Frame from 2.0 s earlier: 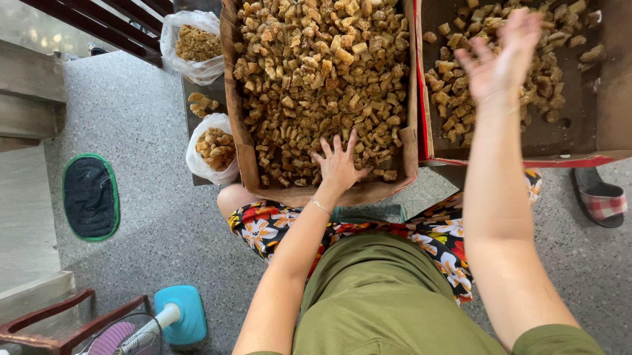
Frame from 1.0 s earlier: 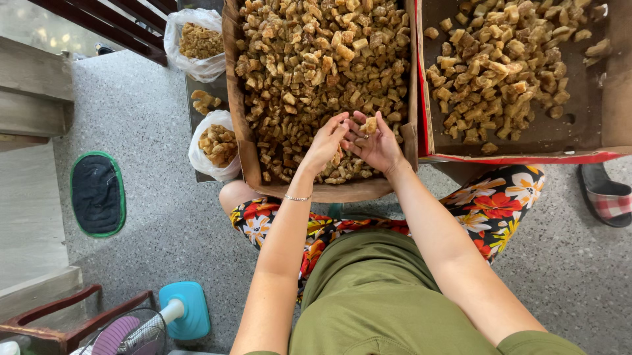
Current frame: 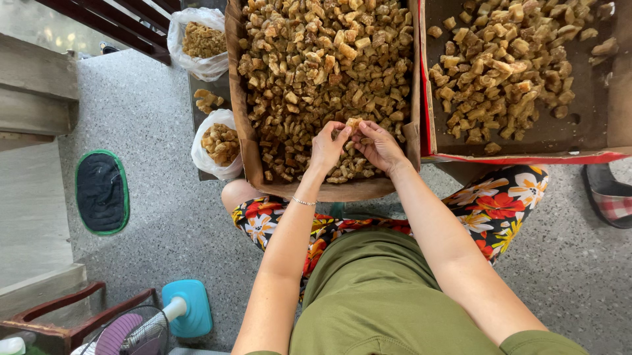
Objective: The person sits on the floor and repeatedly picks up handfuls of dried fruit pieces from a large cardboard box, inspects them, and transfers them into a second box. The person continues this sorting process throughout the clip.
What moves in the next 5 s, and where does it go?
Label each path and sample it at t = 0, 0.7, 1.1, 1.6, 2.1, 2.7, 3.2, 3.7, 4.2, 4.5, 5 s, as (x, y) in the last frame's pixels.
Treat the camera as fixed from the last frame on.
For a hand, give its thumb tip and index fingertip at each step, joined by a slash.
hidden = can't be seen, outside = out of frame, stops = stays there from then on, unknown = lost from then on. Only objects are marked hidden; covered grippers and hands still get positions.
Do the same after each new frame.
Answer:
handful of dried fruit pieces: (355, 127) (363, 132) (366, 134) (362, 137) (366, 135) (385, 133) (385, 129) (366, 143) (360, 142) (363, 144) (367, 139)
left hand: (349, 129)/(343, 128) (357, 136)/(355, 127) (360, 127)/(359, 100) (315, 112)/(326, 108) (323, 108)/(341, 104) (339, 117)/(339, 110) (342, 146)/(343, 134) (351, 128)/(351, 116) (353, 135)/(351, 119) (352, 130)/(352, 122) (358, 126)/(359, 118)
right hand: (363, 122)/(359, 124) (380, 113)/(364, 116) (390, 110)/(360, 114) (381, 112)/(360, 113) (386, 109)/(357, 113) (404, 105)/(383, 105) (405, 105)/(387, 102) (369, 118)/(350, 122) (361, 126)/(353, 122) (359, 128)/(351, 123) (370, 123)/(362, 122)

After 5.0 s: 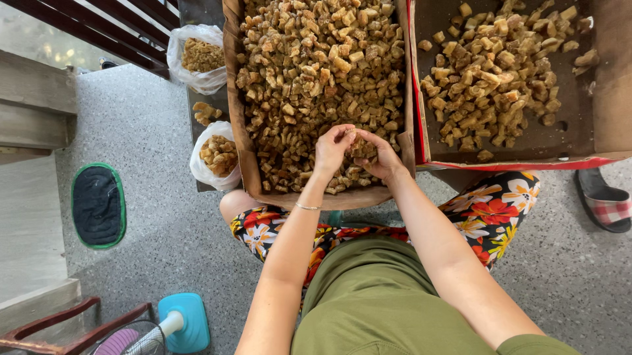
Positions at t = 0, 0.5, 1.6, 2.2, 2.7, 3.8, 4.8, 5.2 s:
handful of dried fruit pieces: (361, 148) (360, 147) (368, 146) (366, 138) (366, 135) (360, 143) stops
left hand: (353, 135)/(353, 128) (345, 129)/(349, 123) (321, 116)/(319, 113) (317, 80)/(278, 47) (317, 123)/(297, 111) (339, 117)/(348, 108) (329, 114)/(338, 106) (340, 152)/(342, 141)
right hand: (364, 132)/(357, 131) (364, 128)/(355, 130) (374, 128)/(374, 129) (379, 116)/(364, 115) (382, 116)/(366, 114) (373, 120)/(354, 119) stops

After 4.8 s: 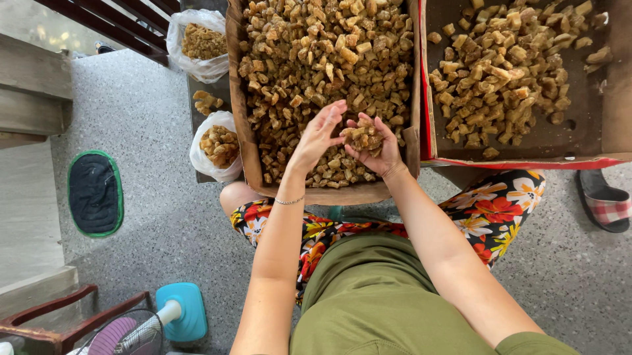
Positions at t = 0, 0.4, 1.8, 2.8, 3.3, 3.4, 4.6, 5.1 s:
handful of dried fruit pieces: (364, 138) (364, 135) (363, 137) (481, 71) hidden hidden hidden hidden
handful of dried fruit pieces: hidden hidden hidden hidden hidden hidden (336, 136) (356, 135)
left hand: (335, 110)/(343, 101) (344, 148)/(346, 138) (239, 142)/(245, 144) (354, 163)/(337, 130) (332, 108)/(307, 86) (331, 97)/(295, 68) (339, 138)/(340, 123) (334, 111)/(340, 112)
right hand: (378, 117)/(361, 114) (378, 117)/(362, 116) (375, 117)/(361, 119) (521, 42)/(498, 44) (469, 64)/(468, 62) (419, 85)/(418, 85) (370, 120)/(360, 118) (373, 118)/(351, 118)

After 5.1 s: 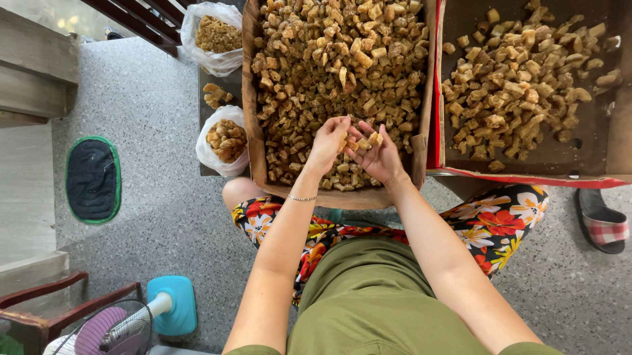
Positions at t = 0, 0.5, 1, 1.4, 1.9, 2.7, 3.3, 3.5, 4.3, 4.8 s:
handful of dried fruit pieces: (365, 142) (359, 150) (363, 151) (359, 146) (364, 145) (360, 148) (359, 152) (366, 148) (387, 136) (370, 142)
left hand: (346, 117)/(352, 118) (356, 139)/(350, 135) (362, 139)/(366, 134) (342, 114)/(360, 116) (348, 126)/(355, 118) (338, 126)/(341, 125) (349, 140)/(351, 132) (350, 141)/(354, 128) (351, 163)/(336, 135) (332, 141)/(338, 134)
right hand: (384, 127)/(362, 125) (364, 135)/(356, 136) (375, 130)/(362, 126) (386, 124)/(360, 129) (375, 128)/(357, 128) (363, 141)/(363, 133) (362, 141)/(356, 136) (373, 134)/(359, 130) (408, 117)/(385, 115) (383, 124)/(370, 121)

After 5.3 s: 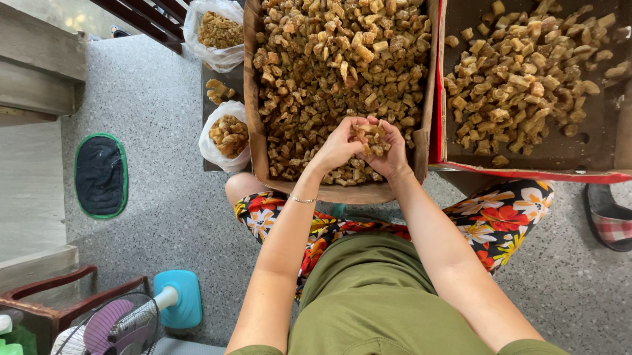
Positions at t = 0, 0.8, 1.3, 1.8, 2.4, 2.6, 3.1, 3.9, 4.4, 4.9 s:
left hand: (360, 145)/(364, 122) (359, 127)/(356, 119) (354, 131)/(358, 122) (352, 133)/(359, 109) (345, 171)/(342, 143) (335, 165)/(332, 150) (361, 139)/(362, 122) (364, 134)/(367, 120) (341, 113)/(352, 113) (321, 114)/(340, 123)
right hand: (385, 122)/(371, 119) (361, 133)/(358, 132) (383, 126)/(370, 116) (389, 122)/(370, 117) (397, 118)/(380, 112) (396, 118)/(379, 113) (392, 117)/(370, 112) stops

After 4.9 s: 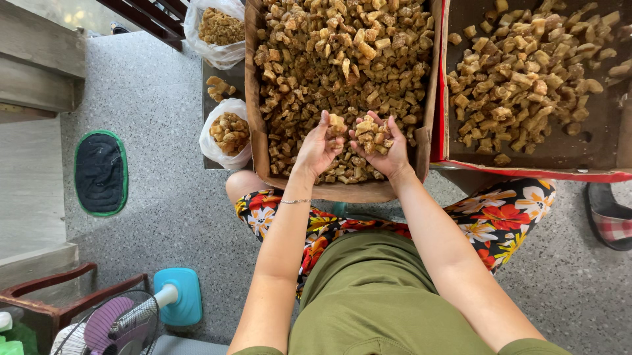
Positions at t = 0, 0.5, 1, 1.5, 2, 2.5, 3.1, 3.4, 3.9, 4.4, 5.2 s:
handful of dried fruit pieces: (372, 135) (376, 140) (394, 123) hidden hidden hidden hidden hidden hidden hidden hidden
handful of dried fruit pieces: hidden hidden (333, 134) (349, 129) (373, 143) (405, 137) (394, 136) (379, 140) (375, 139) (365, 153) (376, 145)
left hand: (322, 111)/(341, 121) (380, 128)/(357, 137) (323, 126)/(335, 124) (339, 131)/(348, 121) (366, 142)/(370, 120) (378, 112)/(401, 87) (336, 134)/(335, 117) (330, 138)/(331, 125) (350, 132)/(348, 118) (362, 144)/(357, 136) (368, 123)/(375, 118)
right hand: (393, 116)/(369, 111) (388, 117)/(366, 115) (413, 100)/(395, 100) (589, 1)/(571, 9) (383, 120)/(367, 124) (420, 115)/(406, 113) (409, 112)/(396, 108) (392, 116)/(377, 113) (386, 120)/(365, 118) (365, 132)/(352, 131) (391, 117)/(366, 123)

